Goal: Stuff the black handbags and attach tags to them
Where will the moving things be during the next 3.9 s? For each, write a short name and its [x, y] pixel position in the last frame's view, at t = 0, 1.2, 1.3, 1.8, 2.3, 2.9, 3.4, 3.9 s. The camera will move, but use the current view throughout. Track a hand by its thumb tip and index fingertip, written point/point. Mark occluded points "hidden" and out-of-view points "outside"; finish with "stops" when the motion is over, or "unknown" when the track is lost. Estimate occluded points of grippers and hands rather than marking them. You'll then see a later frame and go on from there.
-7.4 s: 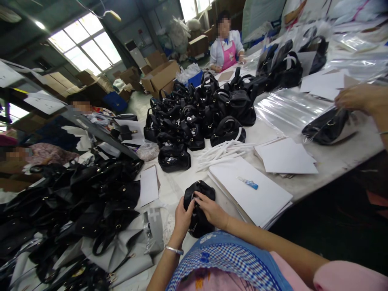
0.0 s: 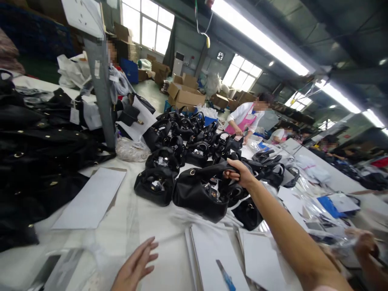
black handbag: [202, 192] outside outside outside outside outside outside outside
left hand: [150, 246]/[155, 234] [138, 283]/[137, 247] [133, 290]/[134, 253] [137, 267]/[138, 248] outside/[154, 281] outside/[168, 284] [153, 288]/[163, 273] outside/[164, 290]
right hand: [227, 159]/[227, 175] outside outside outside outside outside outside outside

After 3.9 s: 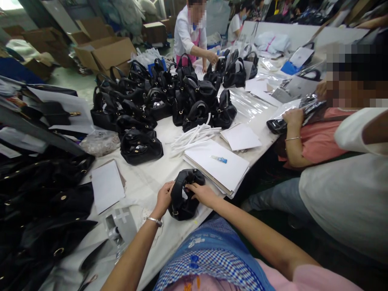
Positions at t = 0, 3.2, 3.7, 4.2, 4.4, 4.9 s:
black handbag: [185, 195] [190, 161] [186, 195] [184, 192] stops
right hand: [194, 196]/[185, 186] [239, 123]/[232, 120] [192, 176]/[194, 170] [193, 227]/[193, 225] [170, 243]/[169, 243] [160, 235]/[150, 233]

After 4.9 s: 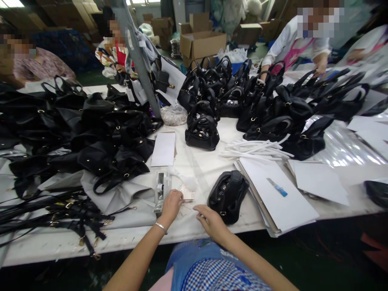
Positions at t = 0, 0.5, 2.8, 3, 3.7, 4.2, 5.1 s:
small white hang tag with string: [187, 200] [201, 207] [236, 221] [235, 211] [230, 216] [231, 219] [240, 230]
left hand: [183, 201]/[183, 200] [195, 209]/[197, 208] unknown
right hand: [200, 216]/[193, 209] [210, 209]/[207, 203] [244, 218]/[240, 222] [248, 217]/[242, 218] [234, 217]/[229, 217] [232, 221]/[228, 221] [243, 235]/[235, 223]

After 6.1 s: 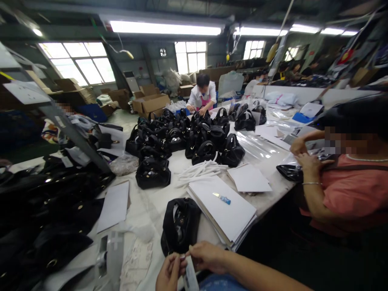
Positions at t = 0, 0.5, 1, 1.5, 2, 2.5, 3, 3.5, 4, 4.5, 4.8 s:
small white hang tag with string: [190, 273] [183, 255] [182, 256] [182, 255] [183, 255] [182, 265] [187, 236] [178, 214] [181, 217] [187, 226] [188, 223]
left hand: [182, 255]/[182, 256] [179, 256]/[178, 254] [178, 254]/[176, 251] [179, 253]/[176, 249] [184, 260]/[185, 249] [172, 261]/[168, 260] [162, 255]/[163, 253] [166, 228]/[171, 229] [179, 227]/[178, 227] [185, 224]/[182, 222] [177, 218]/[178, 218]
right hand: [187, 248]/[186, 260] [184, 253]/[184, 251] [181, 257]/[182, 251] [182, 253]/[182, 248] [181, 247]/[182, 243] [189, 269]/[185, 256] [194, 235]/[190, 235] [179, 222]/[176, 225] [183, 225]/[179, 227] [191, 233]/[186, 219] [194, 227]/[191, 220]

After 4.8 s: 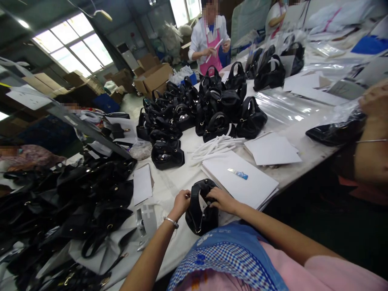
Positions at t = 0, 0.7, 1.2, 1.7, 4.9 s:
black handbag: [202, 207] [204, 204] [201, 205] [205, 205] [204, 199]
left hand: [192, 197]/[194, 197] [206, 198]/[205, 198] [190, 202]/[190, 196] [198, 203]/[196, 199] [200, 205]/[199, 201]
right hand: [209, 205]/[206, 199] [208, 201]/[205, 196] [207, 213]/[201, 203] [205, 209]/[202, 202] [203, 204]/[204, 200]

